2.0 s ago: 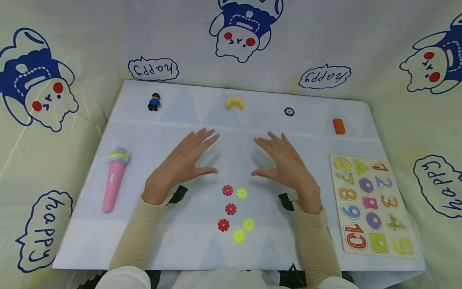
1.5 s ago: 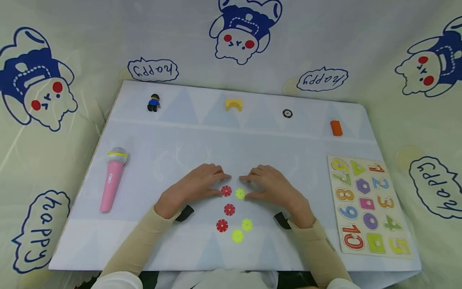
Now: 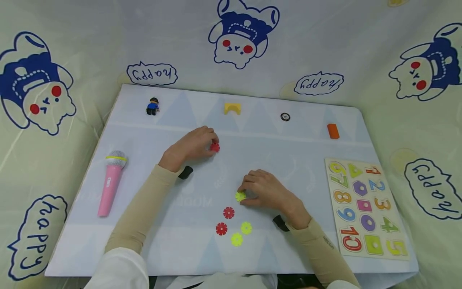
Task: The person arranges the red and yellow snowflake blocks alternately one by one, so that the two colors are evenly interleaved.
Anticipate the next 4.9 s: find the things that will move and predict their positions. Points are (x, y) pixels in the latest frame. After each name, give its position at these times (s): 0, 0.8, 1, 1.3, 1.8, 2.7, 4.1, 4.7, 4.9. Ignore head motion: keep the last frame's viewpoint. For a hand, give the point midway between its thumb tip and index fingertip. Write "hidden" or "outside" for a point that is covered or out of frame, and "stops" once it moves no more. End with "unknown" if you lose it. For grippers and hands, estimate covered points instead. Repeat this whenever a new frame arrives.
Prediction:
yellow snowflake block: (240, 196) (236, 151) (233, 142) (225, 140) stops
red snowflake block: (228, 213) (228, 213) (228, 213) (228, 213) (228, 213) (228, 213) (228, 216) (228, 187) (231, 163)
left hand: (214, 149) (212, 142) (212, 142) (212, 142) (211, 141) (223, 144) stops
right hand: (239, 199) (235, 153) (231, 144) (223, 142) (220, 142) (222, 205) (226, 218) (227, 190) (230, 165)

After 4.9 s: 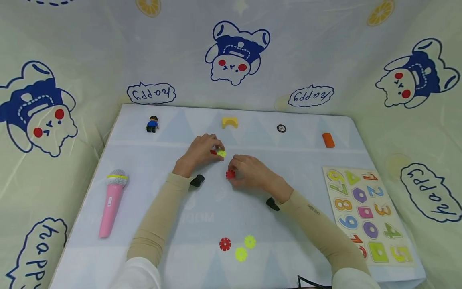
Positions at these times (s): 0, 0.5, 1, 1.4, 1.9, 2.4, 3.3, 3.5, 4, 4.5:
red snowflake block: (230, 174) (232, 150) stops
yellow snowflake block: (250, 242) (250, 242) (250, 242) (250, 242) (250, 242) (250, 242) (256, 243) (256, 236) (245, 170) (238, 152)
right hand: (230, 176) (230, 152) (229, 153) (230, 154) (239, 209) (244, 251) (252, 247) (251, 239) (242, 173) (235, 155)

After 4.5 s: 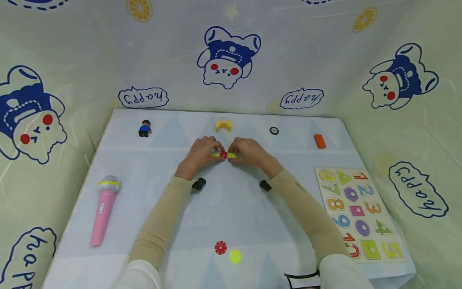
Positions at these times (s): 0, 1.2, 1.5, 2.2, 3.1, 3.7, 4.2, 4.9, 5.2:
red snowflake block: (221, 247) (221, 247) (221, 247) (221, 247) (221, 246) (237, 173) (241, 156) stops
left hand: (222, 156) (222, 157) (227, 155) (230, 157) (230, 156) (230, 156) (230, 156) (232, 156) (239, 157)
right hand: (228, 157) (229, 160) (228, 191) (224, 253) (218, 246) (236, 176) (240, 159) (241, 160) (245, 172)

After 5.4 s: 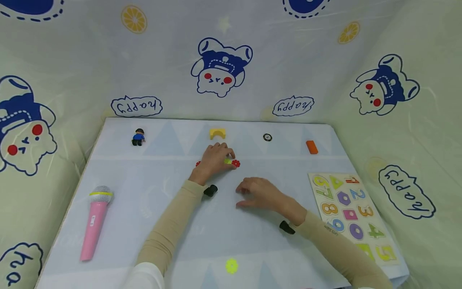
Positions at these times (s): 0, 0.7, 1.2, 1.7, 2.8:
yellow snowflake block: (232, 266) (232, 266) (231, 265) (237, 219) (245, 165)
right hand: (236, 202) (229, 265) (228, 268) (234, 222) (243, 167)

